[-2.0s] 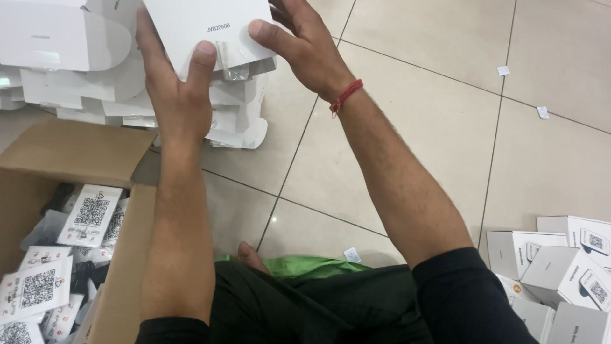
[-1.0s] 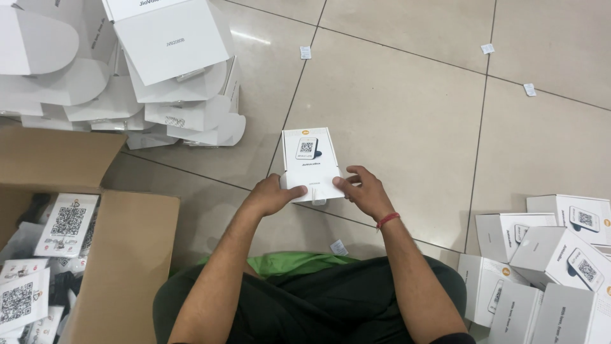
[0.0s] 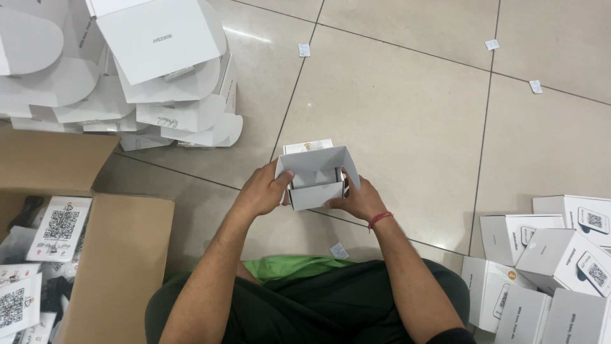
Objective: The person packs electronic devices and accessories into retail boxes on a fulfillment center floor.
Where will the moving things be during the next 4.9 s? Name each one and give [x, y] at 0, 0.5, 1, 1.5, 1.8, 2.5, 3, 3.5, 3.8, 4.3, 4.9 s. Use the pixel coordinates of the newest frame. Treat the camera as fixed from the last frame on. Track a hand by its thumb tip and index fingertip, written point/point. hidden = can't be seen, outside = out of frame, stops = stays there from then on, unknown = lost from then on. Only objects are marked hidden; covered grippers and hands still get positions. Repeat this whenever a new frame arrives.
left hand: [291, 171]/[292, 172] [295, 167]/[293, 166] [300, 156]/[284, 124] [279, 151]/[268, 125] [261, 149]/[261, 139] [295, 181]/[289, 157] [294, 158]/[290, 156] [294, 167]/[288, 153] [291, 166]/[286, 153] [294, 185]/[293, 154] [303, 172]/[294, 160]
right hand: [327, 206]/[342, 171] [327, 187]/[333, 182] [329, 209]/[338, 184] [331, 184]/[343, 165] [340, 171]/[342, 163] [340, 183]/[338, 161] [342, 168]/[339, 165] [342, 170]/[340, 170] [346, 166]/[341, 170] [334, 198]/[337, 159] [335, 175]/[340, 157]

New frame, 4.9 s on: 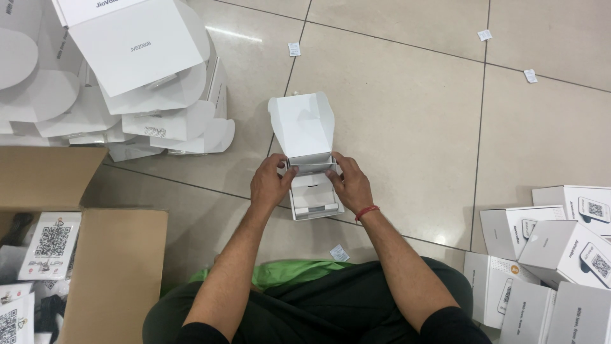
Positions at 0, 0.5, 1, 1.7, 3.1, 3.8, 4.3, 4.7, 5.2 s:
power adapter in translucent wrap: hidden hidden [8, 257] [8, 257] [8, 257] [54, 236] [42, 226] [32, 233] [14, 241]
coiled black cable: hidden hidden hidden hidden hidden hidden hidden [7, 246] [59, 252]
left hand: [295, 171]/[285, 159] [286, 183]/[278, 154] [141, 178]/[137, 167] [82, 243]/[28, 223] [79, 267]/[70, 260] [56, 226]/[41, 224] [57, 228]/[38, 215] [29, 244]/[11, 239] outside/[13, 229]
right hand: [327, 172]/[332, 154] [343, 180]/[349, 143] [163, 211]/[146, 199] [84, 263]/[80, 259] [89, 248]/[77, 241] [127, 221]/[123, 212] [151, 208]/[149, 200] [229, 216]/[228, 208] [278, 223]/[275, 216]

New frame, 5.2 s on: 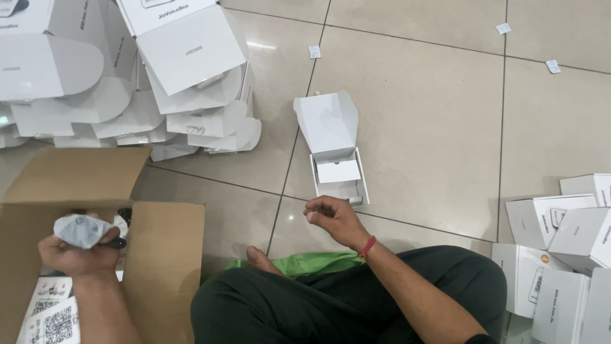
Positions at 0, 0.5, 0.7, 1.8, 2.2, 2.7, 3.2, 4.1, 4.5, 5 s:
white JioVoiceBox retail box: [338, 174] [338, 174] [338, 174] [336, 167] [337, 170] [339, 169] [340, 172] [338, 175] [337, 177] [337, 190]
power adapter in translucent wrap: [82, 230] [343, 169] [359, 165] [343, 183] [342, 180] [340, 184] [342, 190] hidden hidden hidden
coiled black cable: [115, 243] [326, 197] [331, 178] hidden hidden hidden hidden hidden hidden hidden
left hand: [58, 234]/[79, 221] [341, 176]/[335, 168] [334, 191]/[334, 165] [327, 188]/[324, 164] [316, 192]/[328, 164] [324, 193]/[326, 161] [326, 193]/[330, 165] [321, 205]/[323, 164] [328, 204]/[322, 164] [328, 214]/[320, 172]
right hand: [310, 213]/[307, 207] [332, 191]/[332, 171] [358, 184]/[357, 168] [358, 185]/[358, 175] [353, 187]/[351, 177] [356, 182]/[356, 178] [355, 189]/[355, 155] [354, 202]/[354, 180] [355, 199]/[355, 175] [354, 209]/[350, 174]

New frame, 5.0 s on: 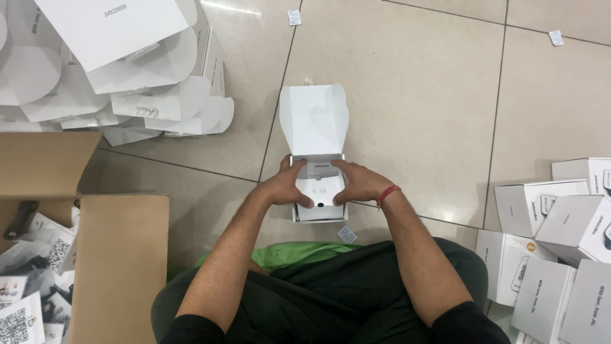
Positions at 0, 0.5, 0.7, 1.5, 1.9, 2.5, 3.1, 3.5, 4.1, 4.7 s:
white JioVoiceBox retail box: [318, 182] [318, 179] [316, 174] [312, 168] [312, 167] [322, 164] [331, 160] stops
white device with QR code face: hidden hidden hidden hidden hidden hidden hidden [88, 232] [321, 149] [332, 143]
left hand: [309, 207]/[302, 159] [303, 206]/[304, 167] [300, 208]/[302, 153] [291, 178]/[287, 144] [289, 173]/[290, 152] [294, 183]/[280, 144] [60, 239]/[41, 233] [79, 248]/[74, 236] [296, 145]/[293, 149] [312, 162]/[309, 160]
right hand: [337, 203]/[336, 162] [336, 199]/[334, 179] [331, 193]/[328, 153] [329, 177]/[343, 141] [327, 173]/[334, 147] [323, 168]/[331, 137] [121, 227]/[108, 212] [201, 213]/[194, 198] [350, 154]/[349, 148] [355, 157]/[356, 149]

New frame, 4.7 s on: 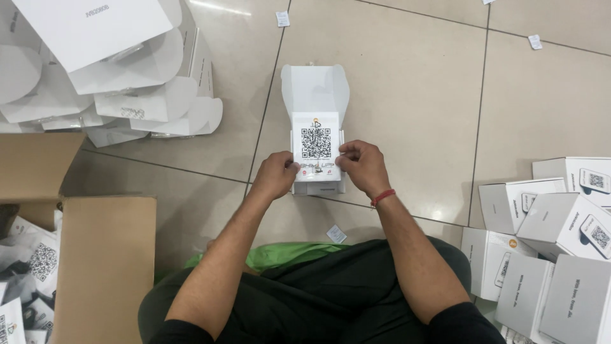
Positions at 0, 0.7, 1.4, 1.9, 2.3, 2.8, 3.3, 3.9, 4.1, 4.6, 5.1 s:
white JioVoiceBox retail box: [318, 161] [318, 161] [318, 161] [309, 169] [306, 168] [305, 168] [305, 172] [312, 167] [314, 168] [313, 162] [315, 156]
white device with QR code face: [316, 146] [317, 161] [316, 166] [308, 173] [305, 171] [305, 171] [304, 175] [312, 172] stops
left hand: [297, 165]/[295, 163] [299, 175]/[299, 152] [293, 153]/[265, 128] [265, 132]/[279, 127] [290, 158]/[288, 152] [243, 134]/[252, 123] [287, 145]/[279, 148] [292, 159]/[280, 122] [299, 168]/[282, 119] [296, 177]/[291, 126] [294, 166]/[292, 123]
right hand: [339, 160]/[340, 152] [338, 170]/[341, 163] [347, 135]/[352, 122] [358, 121]/[335, 128] [340, 132]/[333, 140] [351, 121]/[335, 123] [343, 130]/[327, 129] [326, 164]/[332, 127] [326, 167]/[335, 131] [335, 179]/[338, 140] [331, 174]/[332, 128]

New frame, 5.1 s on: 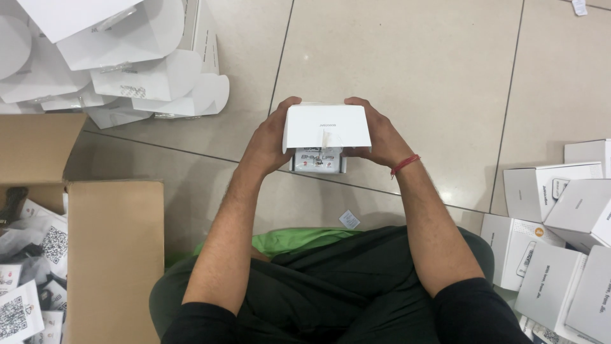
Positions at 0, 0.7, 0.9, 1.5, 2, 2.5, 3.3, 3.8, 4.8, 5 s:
white JioVoiceBox retail box: [324, 138] [323, 136] [323, 140] [326, 150] [320, 148] [321, 147] [319, 124] [351, 103] [542, 70] [542, 70]
left hand: [301, 148]/[299, 101] [300, 144]/[297, 98] [299, 146]/[302, 105] [297, 150]/[289, 120] [293, 144]/[287, 160] [295, 144]/[292, 161] [287, 160]/[290, 135] [299, 163]/[306, 123] [305, 149]/[302, 113] [200, 89]/[188, 73]
right hand: [341, 156]/[343, 106] [337, 146]/[343, 103] [345, 152]/[339, 107] [350, 129]/[356, 115] [335, 164]/[342, 158] [339, 178]/[340, 154] [343, 159]/[343, 146] [343, 140]/[337, 117] [459, 72]/[474, 49] [328, 29]/[329, 17]

